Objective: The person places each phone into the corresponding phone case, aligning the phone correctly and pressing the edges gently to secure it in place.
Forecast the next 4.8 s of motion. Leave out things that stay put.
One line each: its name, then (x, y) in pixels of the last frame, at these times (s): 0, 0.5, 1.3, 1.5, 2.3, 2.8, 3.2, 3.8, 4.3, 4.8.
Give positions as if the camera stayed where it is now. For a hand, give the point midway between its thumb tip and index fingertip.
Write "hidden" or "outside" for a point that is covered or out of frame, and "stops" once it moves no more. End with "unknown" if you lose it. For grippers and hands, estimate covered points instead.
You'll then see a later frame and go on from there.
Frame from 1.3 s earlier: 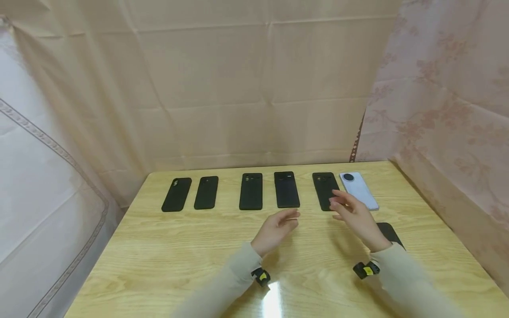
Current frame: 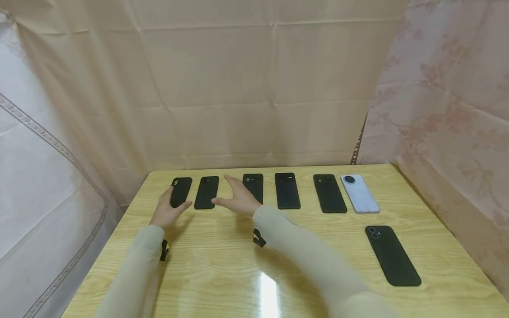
black phone case: (179, 193) (179, 193) (178, 192) (178, 193) (181, 199) (183, 203) (184, 204) (184, 207) (184, 211) (186, 217)
dark blue-gray phone: (207, 193) (207, 193) (207, 192) (206, 193) (207, 197) (208, 203) (209, 205) (209, 207) (212, 213) (216, 221)
left hand: (181, 193) (179, 195) (178, 202) (178, 203) (178, 210) (180, 214) (180, 211) (182, 212) (182, 215) (183, 220)
right hand: (220, 186) (209, 198) (206, 213) (206, 214) (208, 221) (209, 227) (209, 220) (211, 217) (214, 223) (220, 231)

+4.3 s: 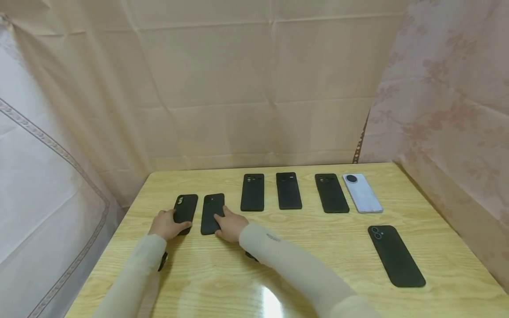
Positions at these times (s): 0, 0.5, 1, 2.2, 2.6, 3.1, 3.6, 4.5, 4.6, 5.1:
black phone case: (185, 213) (186, 218) (188, 222) (202, 233) (209, 236) (218, 240) (231, 246) (241, 250) stops
dark blue-gray phone: (212, 214) (217, 222) (226, 229) (254, 242) (271, 244) (292, 246) (305, 249) (318, 250) stops
left hand: (183, 217) (184, 221) (186, 226) (200, 240) (207, 245) (215, 249) (227, 256) (239, 260) (239, 259) (236, 247)
right hand: (215, 224) (221, 232) (231, 240) (261, 256) (278, 258) (299, 260) (313, 265) (325, 264) (325, 262) (325, 236)

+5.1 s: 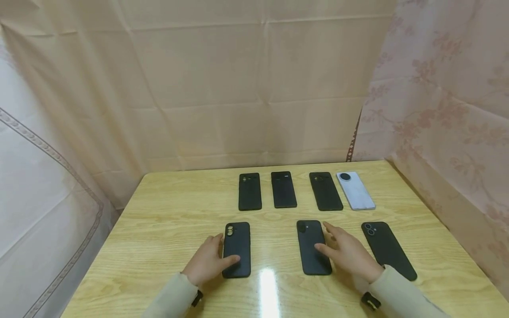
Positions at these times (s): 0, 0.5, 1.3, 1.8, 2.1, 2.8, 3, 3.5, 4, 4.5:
left hand: (232, 246) (234, 243) (239, 240) (240, 239) (240, 240) (240, 240) (241, 239) (239, 237) (235, 236) (232, 238)
right hand: (319, 233) (314, 233) (309, 237) (309, 239) (307, 248) (310, 244) (310, 243) (310, 241) (308, 239) (312, 238)

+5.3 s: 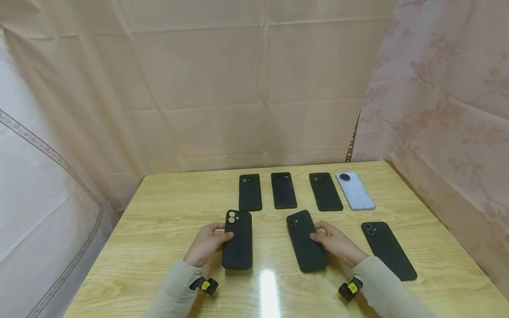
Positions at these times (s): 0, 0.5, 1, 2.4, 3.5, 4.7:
black phone case: (238, 239) (241, 234) (256, 227) (274, 225) stops
dark blue-gray phone: (306, 240) (302, 231) (289, 222) (276, 225) stops
left hand: (232, 230) (235, 224) (248, 216) (266, 215) (261, 216) (259, 217)
right hand: (311, 234) (307, 222) (295, 215) (281, 213) stops

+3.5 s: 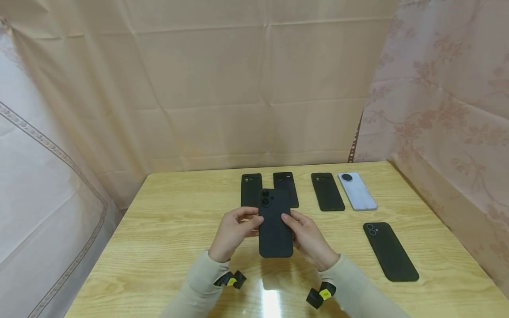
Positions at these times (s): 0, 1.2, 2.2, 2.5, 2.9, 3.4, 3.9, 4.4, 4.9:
black phone case: (276, 223) (276, 222) (276, 222) (274, 223) (273, 225) (274, 225) (275, 225) (279, 218) (281, 210)
dark blue-gray phone: (276, 223) (276, 222) (276, 222) (274, 223) (273, 225) (274, 225) (275, 225) (279, 218) (281, 210)
left hand: (263, 215) (261, 216) (261, 209) (259, 199) (261, 196) (261, 197) (260, 197) (263, 207) (270, 226)
right hand: (280, 213) (279, 212) (278, 213) (277, 214) (276, 215) (276, 215) (277, 214) (282, 208) (285, 201)

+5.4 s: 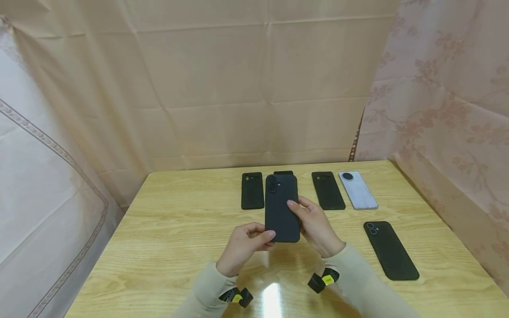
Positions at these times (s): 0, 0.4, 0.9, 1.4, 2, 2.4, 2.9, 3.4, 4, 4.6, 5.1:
left hand: (275, 233) (274, 234) (274, 232) (277, 231) (272, 227) (262, 220) (259, 220) (258, 212) (254, 202) (258, 212) (259, 213)
right hand: (286, 199) (286, 199) (286, 198) (288, 196) (288, 196) (289, 202) (303, 198) (301, 203) (303, 201) (305, 197) (306, 197)

